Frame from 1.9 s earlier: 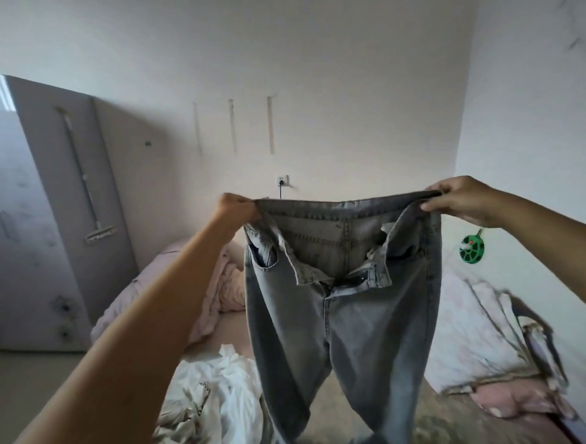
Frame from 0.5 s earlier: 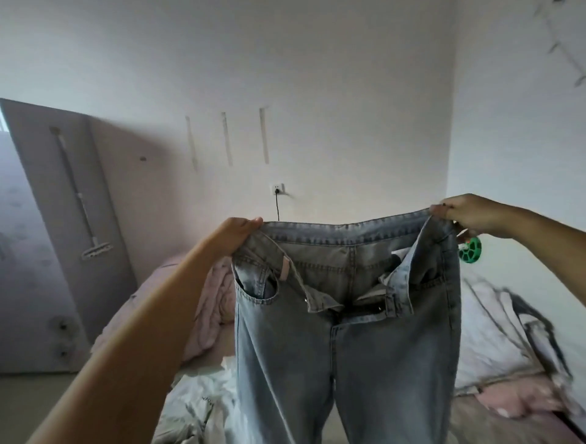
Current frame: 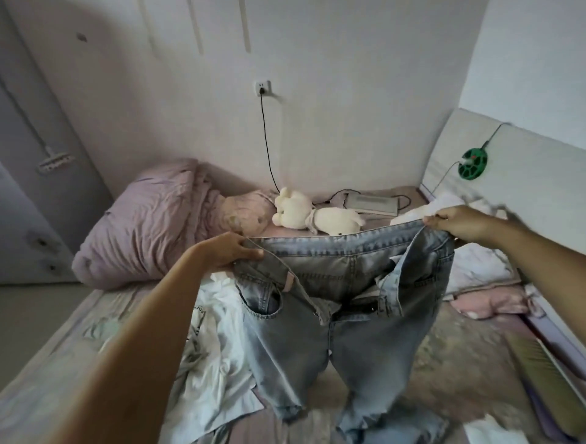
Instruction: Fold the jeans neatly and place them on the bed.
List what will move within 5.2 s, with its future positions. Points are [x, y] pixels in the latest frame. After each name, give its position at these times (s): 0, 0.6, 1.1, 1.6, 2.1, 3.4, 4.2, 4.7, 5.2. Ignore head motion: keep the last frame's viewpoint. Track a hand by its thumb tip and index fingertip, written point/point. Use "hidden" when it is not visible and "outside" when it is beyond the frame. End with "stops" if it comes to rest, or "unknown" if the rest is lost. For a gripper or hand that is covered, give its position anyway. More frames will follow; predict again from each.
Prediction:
light blue jeans: [341, 346] [331, 338] [329, 327] [329, 340] [328, 338] [330, 339] [330, 337] [328, 336] [328, 330]
left hand: [262, 255]/[256, 262] [289, 295]/[286, 295] [298, 261]/[295, 263] [320, 295]/[317, 284] [319, 293]/[317, 283] [328, 319]/[325, 309] [328, 319]/[325, 308] [321, 299]/[320, 293] [329, 294]/[328, 290]
right hand: [422, 218]/[430, 231] [381, 284]/[389, 290] [362, 260]/[363, 262] [349, 290]/[352, 282] [337, 304]/[332, 302] [337, 303]/[333, 299] [327, 286]/[333, 282] [337, 296]/[338, 299] [336, 295]/[336, 299]

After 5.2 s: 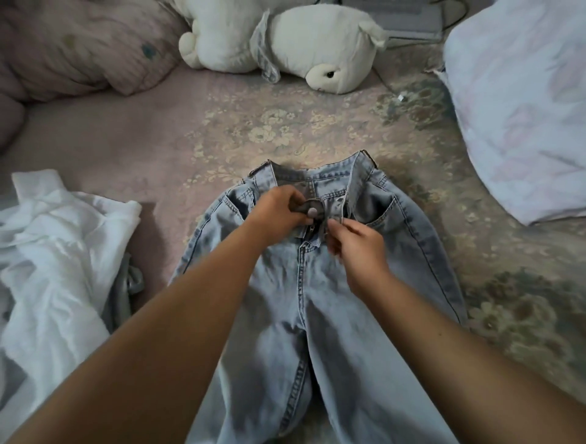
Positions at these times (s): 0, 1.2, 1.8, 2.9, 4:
light blue jeans: [307, 320] [306, 324] [306, 325] [310, 326] [323, 364]
left hand: [309, 221]/[304, 209] [304, 214]/[305, 207] [313, 202]/[309, 214] [287, 228]/[271, 200] outside
right hand: [328, 223]/[329, 236] [315, 218]/[315, 225] [319, 219]/[319, 227] [349, 221]/[362, 198] outside

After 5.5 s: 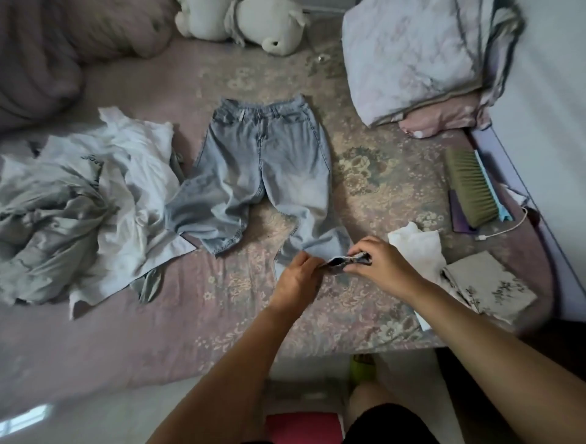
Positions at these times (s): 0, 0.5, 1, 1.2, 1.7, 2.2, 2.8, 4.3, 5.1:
light blue jeans: [267, 179] [264, 190] [282, 217] [284, 214] [285, 223] [278, 218] [263, 183] [267, 188] [267, 186]
left hand: [321, 267]/[322, 261] [253, 315]/[261, 297] [285, 399]/[298, 389] [299, 407]/[307, 404] [317, 404]/[310, 402] [297, 390]/[301, 372] [294, 300]/[291, 302] [281, 267]/[282, 274] [291, 280]/[282, 272]
right hand: [343, 270]/[346, 261] [369, 323]/[376, 317] [429, 379]/[425, 368] [444, 401]/[440, 379] [432, 398]/[427, 389] [421, 396]/[407, 371] [379, 287]/[374, 286] [357, 262]/[359, 273] [362, 264]/[370, 257]

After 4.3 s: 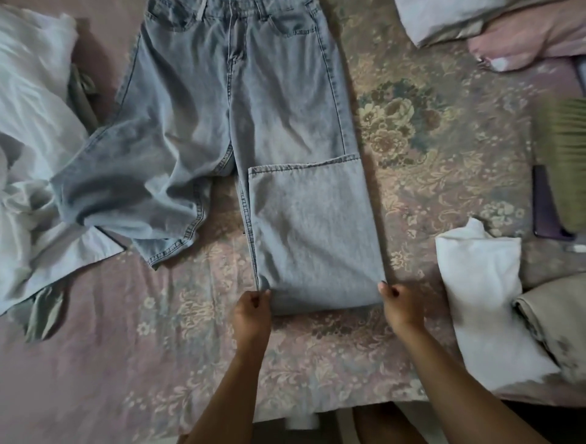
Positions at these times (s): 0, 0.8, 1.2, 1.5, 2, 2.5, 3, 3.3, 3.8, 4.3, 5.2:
light blue jeans: [240, 151] [241, 148] [237, 148] [231, 147] [221, 144] [232, 131] [226, 127] [217, 130] [199, 140] [169, 162] [27, 274]
left hand: [263, 287]/[264, 297] [279, 307]/[264, 291] [294, 282]/[291, 257] [157, 275]/[155, 254] [155, 258]/[162, 239] [164, 183]/[163, 134] [140, 195]/[144, 185] [124, 197]/[130, 204] [54, 260]/[63, 236] outside outside
right hand: [381, 279]/[382, 294] [390, 283]/[403, 273] [306, 274]/[317, 252] [218, 273]/[205, 232] [226, 149]/[231, 145] [208, 216]/[201, 195] [209, 158]/[221, 154] [181, 233]/[192, 202] [209, 223]/[209, 214] [159, 435]/[152, 416] outside

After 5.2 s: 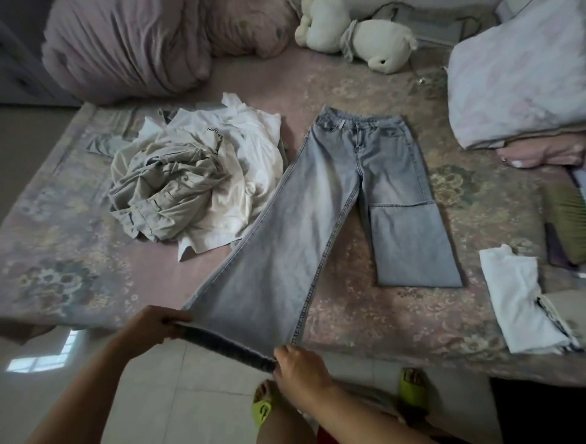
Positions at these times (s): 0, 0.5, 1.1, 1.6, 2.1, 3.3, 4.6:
light blue jeans: [359, 183] [357, 181] [363, 171] [359, 182] [360, 181] [353, 177] [347, 169]
left hand: [173, 335]/[188, 321] [225, 258]/[232, 253] [291, 178]/[290, 179] [293, 180]/[292, 179] [309, 209]/[308, 200] [279, 214]/[272, 219] [300, 209]/[296, 202]
right hand: [277, 361]/[279, 355] [313, 276]/[315, 286] [349, 202]/[350, 207] [345, 201]/[349, 202] [319, 217]/[329, 207] [297, 190]/[292, 184] [294, 173]/[307, 168]

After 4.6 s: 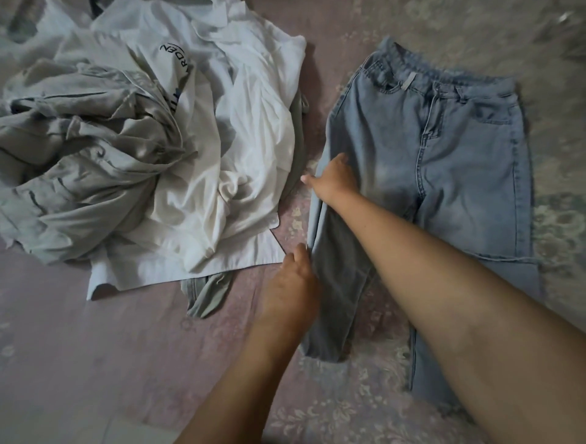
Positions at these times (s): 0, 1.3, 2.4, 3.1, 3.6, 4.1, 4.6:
light blue jeans: [417, 197] [490, 246] [494, 255] [485, 253] [499, 258] [501, 252] [498, 250]
left hand: [309, 269]/[305, 244] [560, 384]/[556, 339] [435, 383]/[437, 372] [413, 378]/[397, 367] [427, 379]/[434, 368] [439, 312]/[410, 295] [410, 280]/[427, 257]
right hand: [309, 173]/[334, 163] [545, 273]/[539, 259] [536, 394]/[542, 387] [539, 412]/[527, 398] [444, 397]/[446, 355] [581, 311]/[558, 307] outside/[557, 314]

